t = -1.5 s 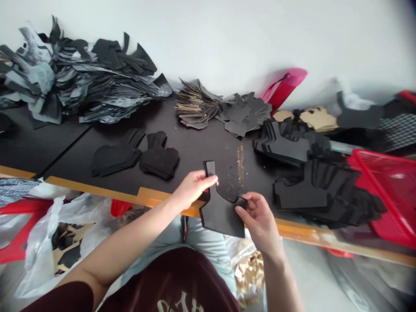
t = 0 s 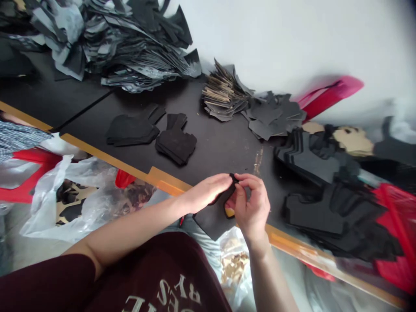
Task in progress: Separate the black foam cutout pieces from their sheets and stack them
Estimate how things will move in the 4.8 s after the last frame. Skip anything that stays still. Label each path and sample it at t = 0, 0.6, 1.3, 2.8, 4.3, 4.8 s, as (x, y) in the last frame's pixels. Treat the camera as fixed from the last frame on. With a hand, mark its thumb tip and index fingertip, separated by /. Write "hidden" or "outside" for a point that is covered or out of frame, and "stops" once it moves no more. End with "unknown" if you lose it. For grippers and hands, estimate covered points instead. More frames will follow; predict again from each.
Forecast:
black layered foam cutout: (214, 217) (210, 215) (201, 214) (204, 214) (240, 190) (278, 176)
left hand: (236, 182)/(241, 185) (224, 191)/(235, 167) (224, 176)/(221, 188) (227, 187)/(225, 193) (229, 194)/(228, 178) (210, 170)/(218, 170)
right hand: (241, 186)/(240, 185) (231, 196)/(225, 193) (215, 208)/(208, 206) (228, 178)/(235, 171) (265, 190)/(258, 186) unknown

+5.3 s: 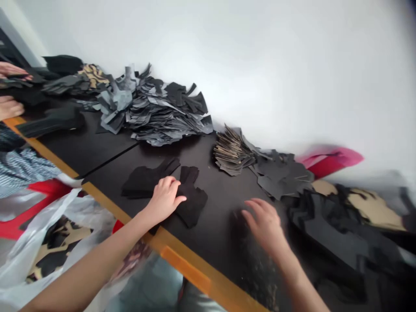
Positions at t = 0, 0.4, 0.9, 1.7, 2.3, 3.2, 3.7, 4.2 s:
black foam cutout: (189, 203) (218, 218) (230, 244) (234, 253) stops
thin dark grey adhesive cutout: (278, 181) (278, 181) (275, 174) (256, 240) (247, 246) (292, 288) outside hidden
tan backing paper: hidden hidden hidden hidden hidden (265, 270) outside outside
left hand: (184, 195)/(182, 186) (208, 209)/(204, 206) (218, 245)/(228, 238) (246, 249)/(239, 247) (249, 257)/(244, 261) (262, 271)/(256, 262) outside outside
right hand: (249, 210)/(249, 203) (272, 177)/(278, 172) (286, 170)/(288, 163) (278, 255)/(278, 238) (259, 260)/(260, 245) (325, 311)/(313, 311) unknown

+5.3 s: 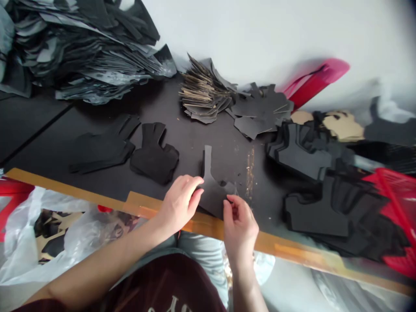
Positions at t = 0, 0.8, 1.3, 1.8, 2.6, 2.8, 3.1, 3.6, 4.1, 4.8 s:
left hand: (198, 190)/(203, 183) (201, 188)/(207, 183) (202, 187)/(207, 182) (201, 188)/(207, 183) (201, 188)/(208, 182) (202, 188)/(208, 183) (202, 189)/(207, 183) (201, 189)/(207, 183) (200, 189)/(204, 171) (196, 190)/(196, 181)
right hand: (229, 203)/(227, 199) (229, 197)/(225, 192) (228, 197)/(225, 192) (229, 197)/(225, 192) (227, 197)/(224, 193) (226, 197)/(224, 193) (223, 197)/(224, 193) (221, 198)/(228, 190) (210, 176)/(210, 174) (209, 178)/(212, 179)

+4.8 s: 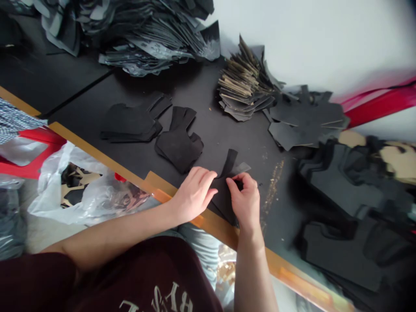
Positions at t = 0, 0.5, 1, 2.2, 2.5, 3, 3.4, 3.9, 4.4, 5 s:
black foam cutout: (222, 196) (222, 196) (222, 196) (222, 196) (222, 196) (222, 196) (227, 200) (258, 213) (337, 182) hidden
thin dark grey adhesive cutout: (223, 196) (222, 195) (222, 195) (228, 196) (228, 196) (227, 199) (227, 199) (259, 213) (337, 181) hidden
left hand: (214, 188)/(217, 179) (212, 191)/(215, 184) (214, 192)/(219, 183) (216, 194)/(226, 186) (216, 194)/(226, 186) (214, 194)/(225, 186) (220, 188)/(221, 181) (249, 213)/(242, 193) (190, 180)/(196, 170) (170, 159)/(176, 154)
right hand: (230, 179)/(232, 181) (229, 178)/(231, 179) (229, 178)/(230, 179) (235, 157)/(236, 158) (234, 157)/(237, 156) (233, 149)/(236, 151) (264, 160)/(265, 155) (287, 207)/(283, 192) (345, 179)/(343, 173) (282, 135)/(298, 124)

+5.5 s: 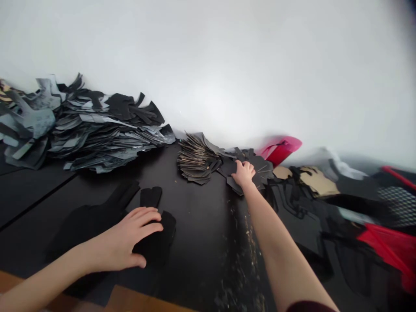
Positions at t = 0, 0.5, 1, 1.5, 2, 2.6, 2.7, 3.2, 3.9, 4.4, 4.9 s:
black foam cutout: (153, 236) (201, 261) (233, 286) stops
thin dark grey adhesive cutout: (244, 178) (250, 173) (265, 274) (255, 307) (252, 311) outside outside outside (310, 302) outside outside
tan backing paper: hidden hidden hidden hidden hidden outside outside outside (219, 294) outside hidden
left hand: (139, 257)/(162, 233) (200, 300)/(217, 260) (251, 290)/(244, 282) (235, 310)/outside outside outside outside outside (198, 284)/(193, 286) outside unknown
right hand: (234, 174)/(236, 163) (259, 178)/(260, 168) (279, 289)/(282, 267) outside/(251, 301) outside outside outside outside/(262, 310) outside/(315, 305) unknown

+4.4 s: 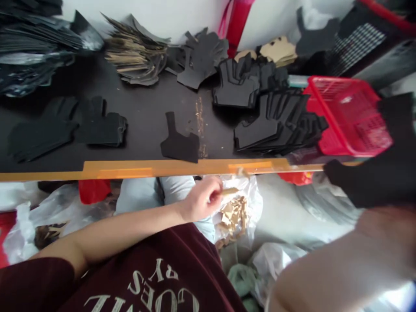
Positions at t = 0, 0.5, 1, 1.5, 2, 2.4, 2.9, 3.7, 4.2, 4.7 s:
thin dark grey adhesive cutout: (236, 134) (262, 159) (175, 151) (178, 139) stops
left hand: (220, 196)/(218, 199) (249, 189)/(246, 175) (158, 152)/(159, 145) (167, 142)/(165, 130) (170, 142)/(168, 129) stops

